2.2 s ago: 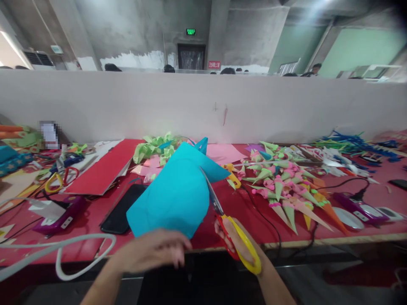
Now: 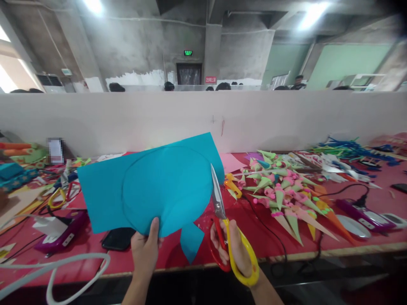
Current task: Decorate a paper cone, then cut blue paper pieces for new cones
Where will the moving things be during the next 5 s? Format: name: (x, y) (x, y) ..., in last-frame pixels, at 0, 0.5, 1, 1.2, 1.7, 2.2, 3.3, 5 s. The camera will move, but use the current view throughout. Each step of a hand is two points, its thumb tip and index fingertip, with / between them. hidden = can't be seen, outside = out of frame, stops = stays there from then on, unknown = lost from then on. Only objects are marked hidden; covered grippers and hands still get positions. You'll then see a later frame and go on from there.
blue paper sheet with round shape: (165, 188) (162, 189) (164, 182) (171, 183) (161, 179) (160, 176) (161, 164) hidden
scissors with yellow and red handles: (225, 230) (224, 226) (219, 226) (216, 227) (217, 227) (221, 227) (225, 225) (221, 226)
left hand: (160, 217)/(157, 238) (154, 218)/(146, 241) (144, 206)/(149, 214) (172, 206)/(173, 220) (169, 205)/(172, 210) (168, 206)/(167, 198) (160, 196)/(165, 203) unknown
right hand: (230, 218)/(211, 239) (224, 219)/(209, 226) (220, 214)/(206, 229) (217, 215)/(203, 231) (216, 223)/(204, 229) (223, 216)/(207, 231) (229, 216)/(208, 227) (221, 217)/(207, 229)

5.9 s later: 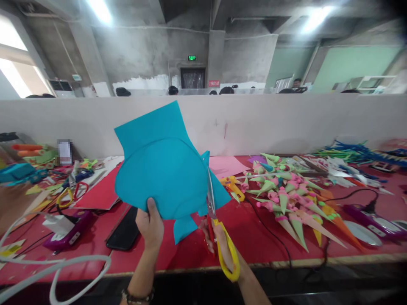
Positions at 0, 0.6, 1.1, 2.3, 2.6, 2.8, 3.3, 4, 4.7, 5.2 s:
blue paper sheet with round shape: (162, 175) (161, 176) (162, 178) (167, 183) (166, 182) (167, 183) (167, 187) (168, 193) (173, 192) (184, 202)
scissors with yellow and red handles: (217, 230) (219, 232) (220, 229) (223, 228) (223, 230) (223, 230) (225, 230) (227, 231) (225, 232) (226, 237)
left hand: (150, 200)/(157, 205) (148, 197)/(153, 200) (145, 196)/(149, 201) (145, 197)/(144, 210) stops
right hand: (215, 223)/(205, 231) (220, 221)/(207, 238) (217, 223)/(206, 233) (220, 224)/(211, 233) (221, 219)/(210, 234) (223, 219)/(212, 236) (224, 221)/(214, 239) (225, 224)/(214, 236) (223, 219)/(216, 240) (218, 223)/(215, 242)

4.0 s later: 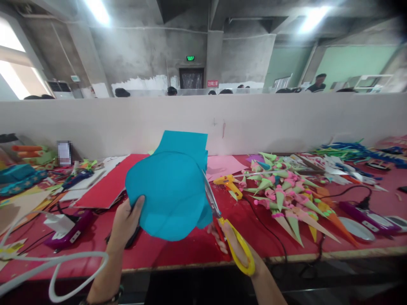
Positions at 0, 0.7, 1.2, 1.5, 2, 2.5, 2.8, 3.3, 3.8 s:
blue paper sheet with round shape: (167, 191) (172, 190) (183, 201) (167, 188) (170, 187) (170, 185) (171, 188) (170, 190) (177, 196)
scissors with yellow and red handles: (224, 227) (222, 228) (223, 233) (218, 234) (221, 230) (220, 228) (221, 226) stops
left hand: (145, 197)/(145, 201) (136, 191)/(148, 188) (174, 219)/(173, 215) (149, 200)/(150, 207) (150, 198)/(146, 210) (150, 194)/(145, 207) (151, 195)/(144, 208) (152, 195)/(145, 207) (146, 197)/(163, 196)
right hand: (222, 221)/(211, 233) (220, 216)/(213, 236) (215, 220)/(213, 239) (219, 224)/(206, 240) (222, 219)/(209, 234) (223, 216)/(210, 235) (222, 219)/(209, 227) (223, 215)/(213, 232) (217, 213)/(213, 232)

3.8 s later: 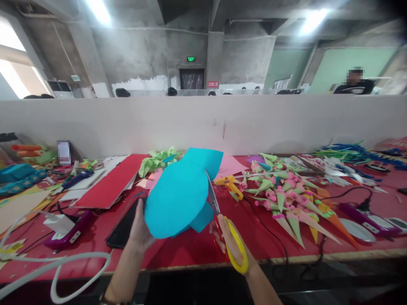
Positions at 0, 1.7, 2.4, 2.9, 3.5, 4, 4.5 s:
blue paper sheet with round shape: (178, 197) (162, 182) (164, 184) (170, 184) (165, 184) (166, 178) (165, 182)
left hand: (147, 198)/(164, 197) (148, 208)/(142, 231) (153, 212)/(147, 237) (154, 210)/(148, 228) (150, 211)/(140, 232) (144, 201)/(143, 216) (140, 200)/(138, 218)

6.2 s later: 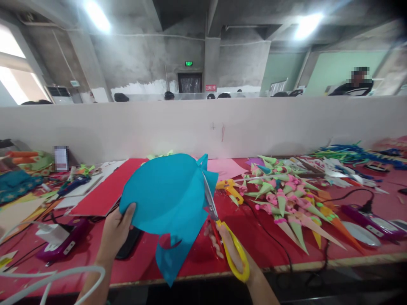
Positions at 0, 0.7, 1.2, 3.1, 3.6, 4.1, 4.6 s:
blue paper sheet with round shape: (162, 193) (163, 197) (160, 199) (226, 261) (232, 235) (227, 230) (208, 228)
scissors with yellow and red handles: (220, 230) (221, 233) (220, 230) hidden hidden hidden (246, 227)
blue paper offcut: hidden hidden hidden (180, 224) (180, 224) (180, 223) (161, 213)
left hand: (137, 204)/(128, 223) (135, 205)/(125, 223) (131, 203)/(121, 219) (189, 257)/(187, 270) (183, 259)/(178, 222) (178, 241)/(179, 231) (147, 219)/(150, 216)

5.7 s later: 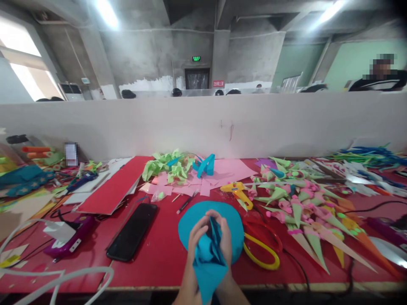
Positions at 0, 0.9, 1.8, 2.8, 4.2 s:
blue paper sheet with round shape: (212, 225) (212, 225) (216, 232) (194, 248) (198, 269)
blue paper offcut: (209, 258) (148, 221) (186, 154) stops
left hand: (207, 249)/(201, 224) (152, 205)/(153, 225) (201, 233)/(202, 211) (190, 283)/(186, 246) (159, 291)/(185, 267)
right hand: (213, 222)/(203, 217) (206, 252)/(196, 232) (234, 249)/(228, 240) (213, 289)/(211, 247) (227, 275)/(212, 265)

